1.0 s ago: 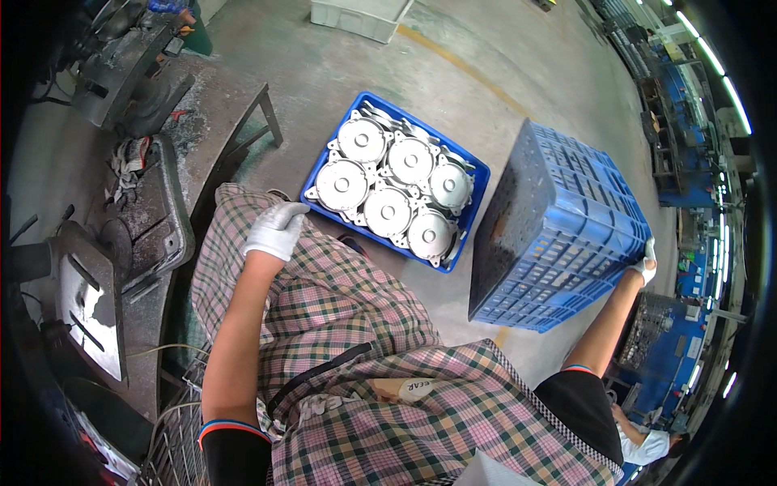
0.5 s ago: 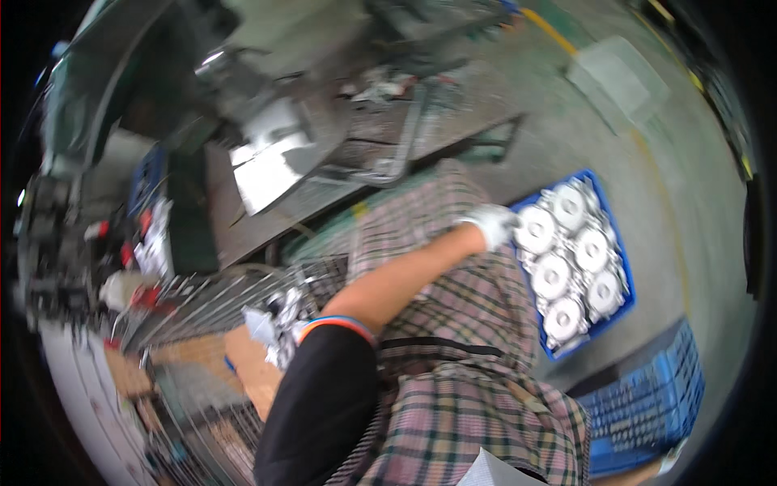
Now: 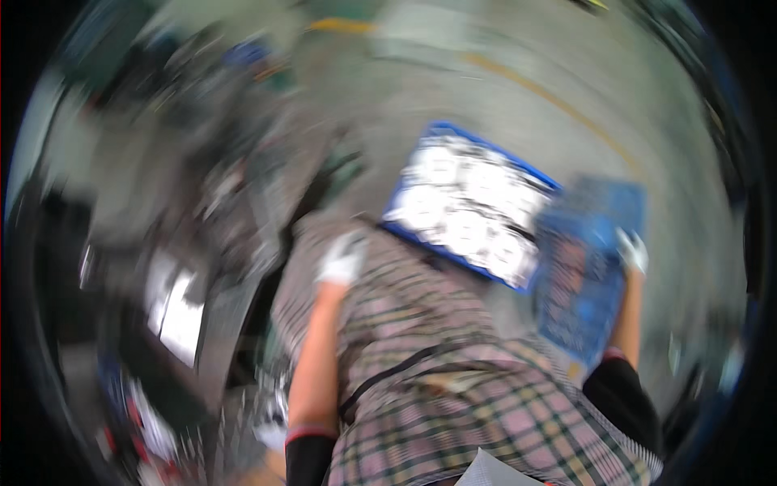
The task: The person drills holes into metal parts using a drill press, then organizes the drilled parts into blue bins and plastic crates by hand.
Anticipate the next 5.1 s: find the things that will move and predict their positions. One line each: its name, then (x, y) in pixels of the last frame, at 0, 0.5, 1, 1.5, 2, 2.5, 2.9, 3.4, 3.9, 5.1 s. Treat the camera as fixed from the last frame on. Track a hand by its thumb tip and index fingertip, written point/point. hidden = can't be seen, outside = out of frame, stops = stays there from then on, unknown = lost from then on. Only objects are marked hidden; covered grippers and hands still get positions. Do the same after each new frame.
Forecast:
light blue perforated plastic crate: (588, 267) (623, 286) (604, 331) (584, 318) (578, 316) stops
flattened cardboard box with red print: hidden hidden (573, 321) (558, 309) (558, 309) (556, 314) (570, 311) (696, 277) (552, 167) (506, 214)
left hand: (367, 245)/(363, 235) (355, 241)/(356, 230) (351, 225)/(353, 218) (331, 223)/(332, 217) (235, 196)/(235, 192) (233, 194)/(234, 191) (223, 230)/(223, 226) (252, 251)/(249, 245) (277, 240)/(277, 236) (415, 218)/(408, 219)
right hand: (620, 232)/(628, 231) (630, 318)/(633, 308) (529, 351)/(528, 348) (505, 319)/(503, 322) (505, 335)/(501, 332) (522, 330)/(514, 332) (578, 328)/(579, 328) (701, 290)/(708, 288) (671, 170)/(672, 153) (566, 292)/(566, 287)

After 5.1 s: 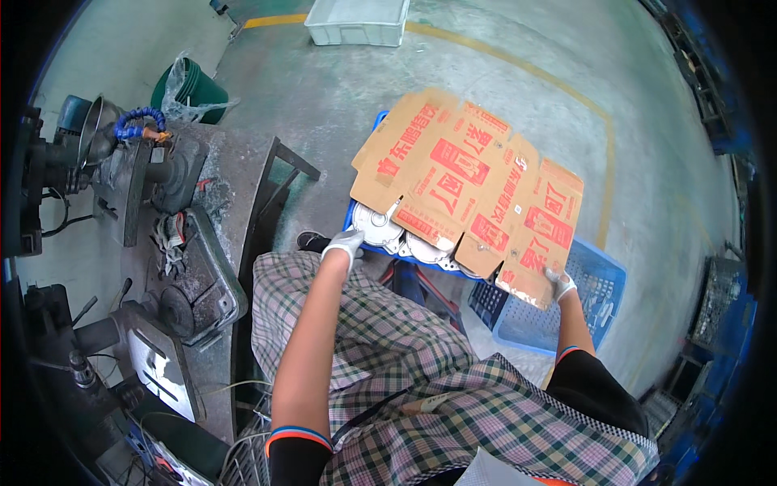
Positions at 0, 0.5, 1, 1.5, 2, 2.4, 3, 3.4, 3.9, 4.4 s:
light blue perforated plastic crate: (568, 301) (568, 301) (568, 301) (568, 301) (567, 296) (562, 303) (582, 291) (622, 239) (456, 173) (463, 191)
flattened cardboard box with red print: (467, 192) (453, 199) (437, 207) (430, 205) (417, 204) stops
left hand: (364, 232)/(359, 232) (345, 226)/(329, 230) (334, 249)/(326, 253) (411, 272)/(423, 242) (396, 277)/(404, 250) (394, 274)/(400, 245) (345, 216)/(323, 202) (333, 215)/(311, 214) (335, 232)/(325, 228) (334, 211)/(331, 206)
right hand: (545, 268)/(544, 261) (532, 285)/(531, 277) (523, 280)/(527, 274) (514, 297)/(514, 294) (511, 308)/(507, 292) (504, 295)/(505, 287) (622, 298)/(617, 301) (701, 263)/(688, 280) (335, 137)/(351, 149) (513, 164)/(527, 150)

